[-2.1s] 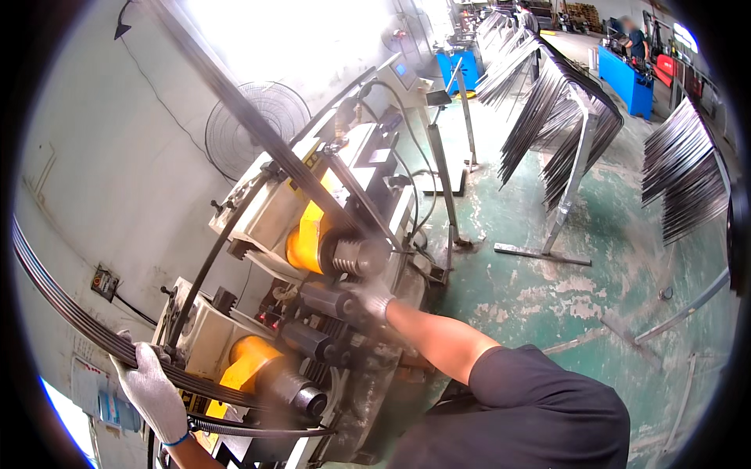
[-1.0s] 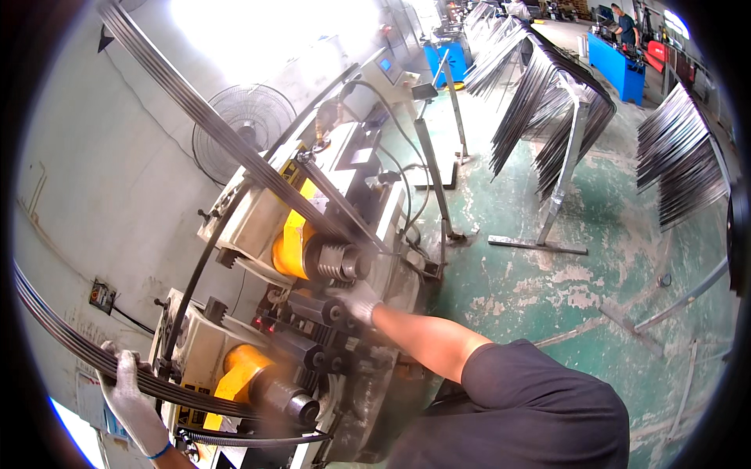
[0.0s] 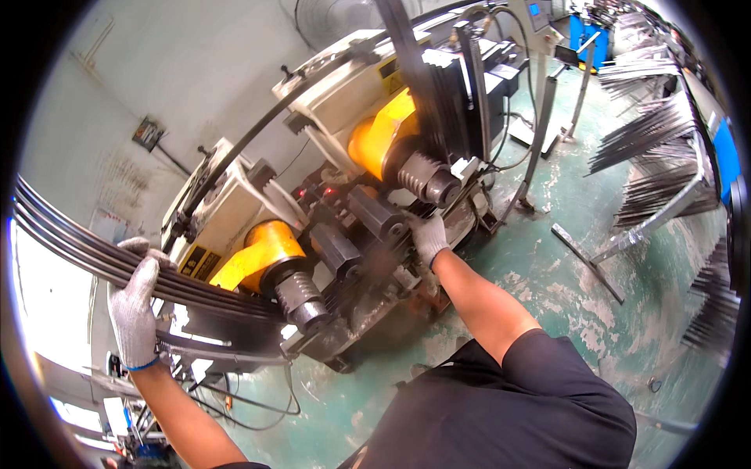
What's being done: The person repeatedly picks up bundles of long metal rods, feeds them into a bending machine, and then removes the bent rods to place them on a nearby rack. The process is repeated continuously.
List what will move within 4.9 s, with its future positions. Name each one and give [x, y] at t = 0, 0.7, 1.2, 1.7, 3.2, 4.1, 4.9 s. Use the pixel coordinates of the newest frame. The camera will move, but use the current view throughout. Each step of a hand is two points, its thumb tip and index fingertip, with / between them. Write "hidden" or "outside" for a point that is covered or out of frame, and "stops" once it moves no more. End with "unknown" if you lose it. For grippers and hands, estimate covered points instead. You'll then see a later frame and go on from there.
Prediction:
bundle of long dark metal rods: [379, 265] [376, 265] [424, 283] [660, 278] hidden hidden hidden
left hand: [150, 260]/[144, 241] [147, 267]/[145, 251] [139, 383]/[143, 363] [449, 398]/[457, 388] outside outside outside
right hand: [404, 213]/[403, 211] [400, 217]/[401, 213] [426, 248]/[426, 245] [672, 236]/[669, 239] [546, 334]/[542, 329] outside outside

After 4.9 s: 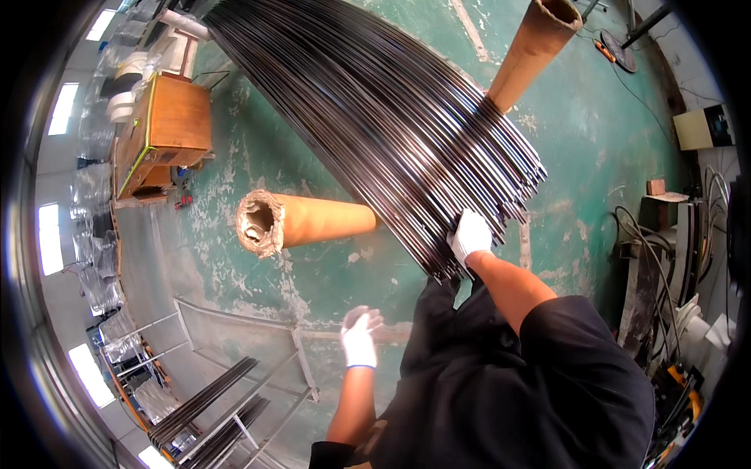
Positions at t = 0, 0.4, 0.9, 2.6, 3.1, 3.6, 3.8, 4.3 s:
bundle of long dark metal rods: hidden hidden [377, 124] [447, 172] [556, 359] [633, 411] [650, 412] [670, 410]
left hand: [366, 316]/[364, 307] [418, 307]/[415, 296] [421, 290]/[422, 279] [449, 222]/[456, 225] [514, 255]/[515, 264] [676, 377]/[677, 375] [688, 384]/[690, 382] unknown
right hand: [453, 231]/[465, 219] [458, 227]/[470, 217] [463, 212]/[468, 213] [560, 352]/[572, 351] [579, 411]/[582, 412] [605, 437]/[616, 429] [624, 433]/[625, 432] [638, 448]/[638, 446]

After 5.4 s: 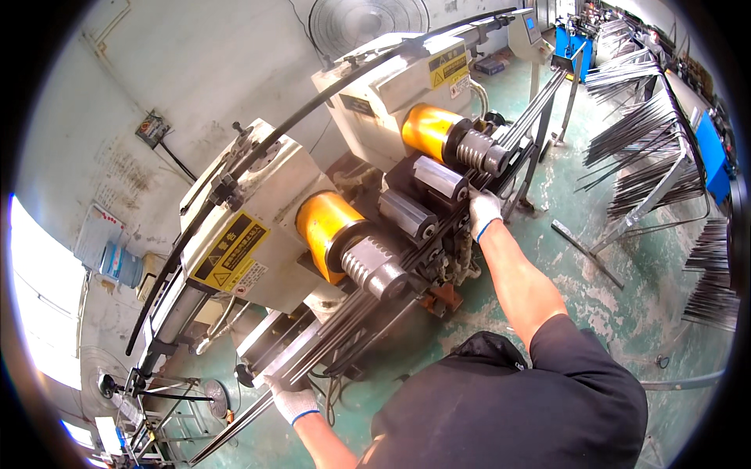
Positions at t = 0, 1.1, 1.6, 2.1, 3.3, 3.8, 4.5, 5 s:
bundle of long dark metal rods: [422, 253] [424, 252] [436, 240] [268, 360] [199, 372] [424, 244] [439, 214] [439, 214]
left hand: [261, 377]/[277, 369] [268, 374]/[273, 364] [289, 361]/[300, 351] [244, 426]/[249, 407] [203, 463]/[207, 448] [325, 403]/[334, 398] [338, 361]/[349, 357] [297, 372]/[300, 363]
right hand: [467, 183]/[464, 186] [468, 198]/[465, 206] [492, 213]/[485, 216] [508, 264]/[506, 266] [477, 345]/[486, 347] [489, 311]/[497, 311] [526, 348]/[533, 353] [501, 292]/[505, 291]

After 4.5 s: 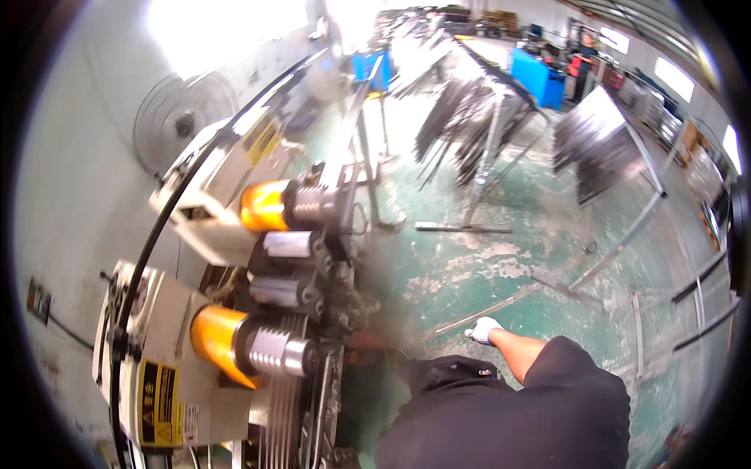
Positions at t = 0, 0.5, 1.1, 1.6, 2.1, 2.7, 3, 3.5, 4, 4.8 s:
bundle of long dark metal rods: [315, 272] [315, 272] [317, 275] [324, 288] [313, 286] [316, 298] [316, 298] [317, 300] [317, 303] [323, 287]
left hand: [320, 452]/[326, 443] outside outside unknown
right hand: [465, 333]/[474, 333] [408, 306]/[411, 304] [345, 247]/[345, 245] [302, 236]/[302, 237] [301, 240]/[299, 235] [303, 238]/[301, 232] [302, 238]/[299, 232] [301, 242]/[301, 234] [311, 252]/[305, 250] [309, 255]/[307, 253]

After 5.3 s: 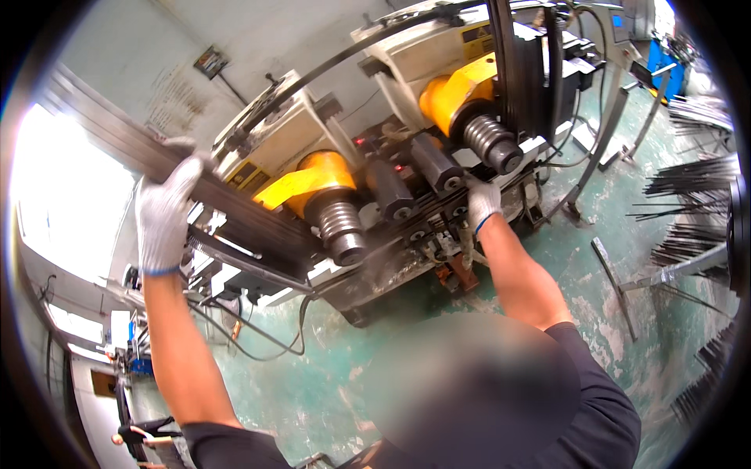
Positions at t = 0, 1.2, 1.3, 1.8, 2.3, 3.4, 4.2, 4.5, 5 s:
left hand: [190, 169]/[194, 158] [531, 456]/[539, 451] [543, 463]/[551, 455] outside outside outside outside outside outside

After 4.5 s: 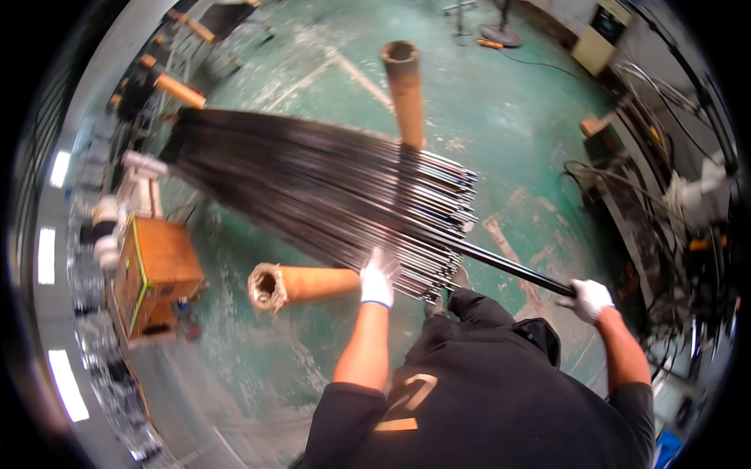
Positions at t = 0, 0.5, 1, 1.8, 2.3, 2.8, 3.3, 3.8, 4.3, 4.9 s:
bundle of long dark metal rods: [405, 223] [466, 291] [647, 286] [710, 270] [715, 285] [714, 294] [717, 294] [722, 276] [724, 262] [722, 270]
left hand: [367, 256]/[376, 255] [415, 244]/[421, 248] [635, 206]/[636, 207] [682, 154]/[682, 164] [699, 185]/[699, 192] [694, 163]/[693, 168] [706, 193]/[704, 197] [701, 184]/[701, 189] [632, 73]/[637, 84] [609, 50]/[604, 46]
right hand: [560, 303]/[573, 294] [606, 357]/[610, 362] [656, 343]/[658, 335] [715, 320]/[713, 317] [716, 316]/[715, 310] [715, 315]/[712, 306] [710, 326]/[707, 320] [685, 329]/[679, 323] [649, 325]/[642, 320] [645, 326]/[638, 327]

